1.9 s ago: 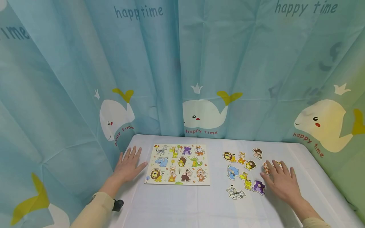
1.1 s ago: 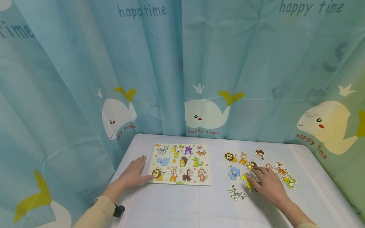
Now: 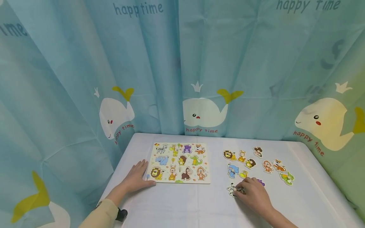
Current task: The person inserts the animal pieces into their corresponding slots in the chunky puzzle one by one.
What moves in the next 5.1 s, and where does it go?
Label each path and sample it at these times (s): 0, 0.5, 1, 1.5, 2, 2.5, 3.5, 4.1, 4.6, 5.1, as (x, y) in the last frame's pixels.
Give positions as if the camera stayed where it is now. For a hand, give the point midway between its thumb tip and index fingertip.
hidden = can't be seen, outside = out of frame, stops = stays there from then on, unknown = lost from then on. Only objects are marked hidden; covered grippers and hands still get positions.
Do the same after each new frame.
zebra puzzle piece: (233, 191) (233, 191) (233, 191) (233, 190) (231, 190) (232, 190) (231, 189) (224, 179) (203, 160) (184, 154)
right hand: (235, 193) (235, 193) (235, 192) (235, 193) (234, 192) (233, 192) (233, 192) (227, 179) (205, 161) (185, 155)

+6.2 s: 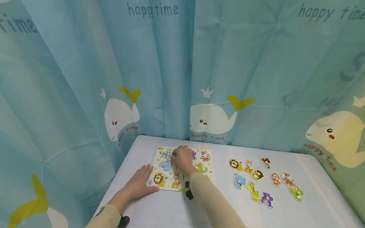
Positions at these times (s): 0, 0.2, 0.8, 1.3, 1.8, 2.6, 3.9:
right hand: (171, 157) (169, 156) (166, 155) (165, 155) (164, 154) (165, 156) (169, 153)

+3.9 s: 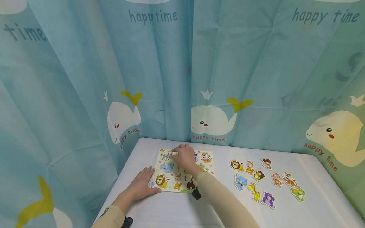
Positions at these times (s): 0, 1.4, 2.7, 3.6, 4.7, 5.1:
right hand: (171, 154) (239, 162) (258, 190) stops

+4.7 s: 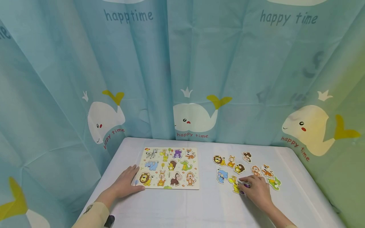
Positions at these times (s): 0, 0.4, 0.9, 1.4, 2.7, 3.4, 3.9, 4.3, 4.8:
yellow giraffe puzzle piece: (234, 184) (234, 184) (234, 184) (234, 184) (235, 184) (233, 173) (214, 161) (198, 157) (188, 153)
right hand: (239, 185) (238, 185) (238, 185) (237, 185) (237, 186) (236, 174) (215, 162) (199, 158) (190, 154)

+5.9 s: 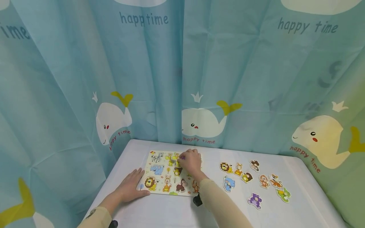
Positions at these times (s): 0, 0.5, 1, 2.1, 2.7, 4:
right hand: (178, 160) (176, 160) (173, 159) (171, 160) (171, 160) (184, 156)

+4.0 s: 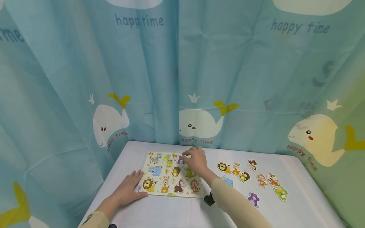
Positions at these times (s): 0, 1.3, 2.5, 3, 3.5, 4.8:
right hand: (182, 157) (238, 166) (253, 191) (255, 198) stops

